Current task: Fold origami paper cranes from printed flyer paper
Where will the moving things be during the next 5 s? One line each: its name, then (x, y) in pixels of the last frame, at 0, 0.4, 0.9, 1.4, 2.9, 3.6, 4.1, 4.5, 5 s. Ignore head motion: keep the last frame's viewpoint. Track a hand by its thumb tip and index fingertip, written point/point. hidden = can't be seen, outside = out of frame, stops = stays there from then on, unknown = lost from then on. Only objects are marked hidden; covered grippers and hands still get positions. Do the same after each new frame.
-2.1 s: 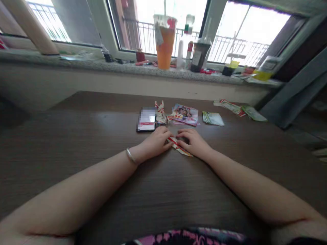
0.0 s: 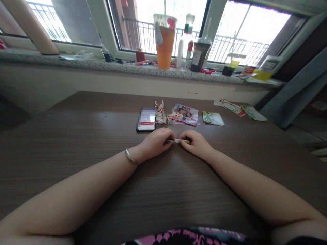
left hand: (170, 142)/(173, 141) (170, 144)/(172, 144) (174, 148)/(173, 147) (173, 148)/(174, 148) (171, 141)/(171, 143) (173, 142)/(175, 140) (173, 144)/(174, 144) (171, 147)/(175, 145) (175, 146)/(174, 146)
right hand: (180, 142)/(179, 142) (181, 145)/(180, 145) (182, 147)/(180, 148) (181, 144)/(178, 144) (182, 144)/(179, 145) (179, 150)/(175, 148) (179, 148)/(179, 148) (181, 146)/(179, 148) (181, 147)/(179, 147)

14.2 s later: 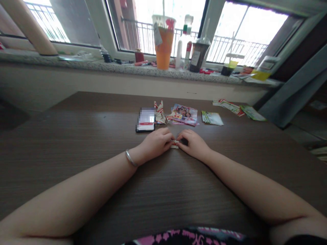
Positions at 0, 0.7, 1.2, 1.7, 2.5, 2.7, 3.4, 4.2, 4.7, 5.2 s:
left hand: (173, 142)/(173, 141) (171, 144)/(170, 144) (172, 143)/(170, 145) (175, 149)/(175, 143) (173, 144)/(174, 142) (174, 144)/(174, 142) (174, 144)/(175, 143) (173, 147)/(172, 147) (172, 148)/(174, 146) (174, 150)/(173, 146)
right hand: (176, 143)/(178, 143) (179, 146)/(179, 144) (179, 145)/(179, 146) (178, 142)/(180, 144) (180, 143)/(177, 143) (178, 144)/(177, 142) (177, 145)/(178, 144) (179, 147)/(181, 148) (179, 150)/(180, 147) (180, 146)/(180, 145)

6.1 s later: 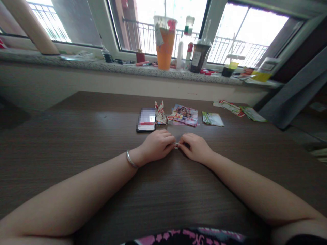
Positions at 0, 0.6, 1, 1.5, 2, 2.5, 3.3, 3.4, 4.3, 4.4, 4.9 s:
red and white folded flyer paper: (177, 145) (175, 140) (175, 137) (174, 137) (175, 139) (175, 141) (175, 143) (175, 144) (177, 138) (176, 138) (176, 141)
left hand: (176, 145)/(171, 147) (174, 137)/(171, 136) (176, 141)/(175, 138) (173, 141)/(174, 141) (175, 140)/(172, 143) (174, 139)/(173, 145) (175, 138)/(174, 142) (175, 137)/(173, 141) (178, 143)/(176, 145) (178, 143)/(176, 146) (174, 145)/(170, 149)
right hand: (179, 145)/(181, 147) (181, 142)/(183, 144) (181, 140)/(182, 142) (179, 144)/(181, 145) (178, 145)/(183, 148) (178, 146)/(180, 146) (179, 145)/(181, 146) (179, 145)/(181, 147) (179, 141)/(182, 143) (179, 142)/(181, 144) (179, 141)/(178, 140)

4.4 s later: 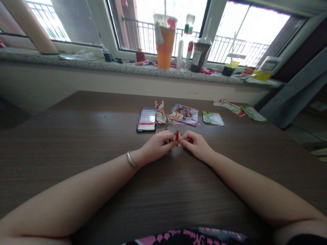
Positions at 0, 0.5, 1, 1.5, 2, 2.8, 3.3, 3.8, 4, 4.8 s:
red and white folded flyer paper: (177, 138) (177, 141) (178, 141) (177, 140) (177, 141) (177, 144) (176, 144) (177, 144) (178, 145) (176, 149)
left hand: (178, 143)/(176, 146) (175, 145)/(170, 149) (175, 142)/(173, 146) (177, 140)/(177, 140) (176, 141)/(176, 129) (178, 143)/(177, 145) (176, 143)/(175, 144) (178, 143)/(176, 144) stops
right hand: (179, 142)/(182, 144) (179, 141)/(178, 140) (179, 142)/(181, 142) (180, 142)/(177, 141) (181, 143)/(178, 141) (182, 142)/(177, 138) (182, 142)/(179, 138) (182, 144)/(181, 140) (183, 144)/(181, 140) (182, 144)/(180, 144)

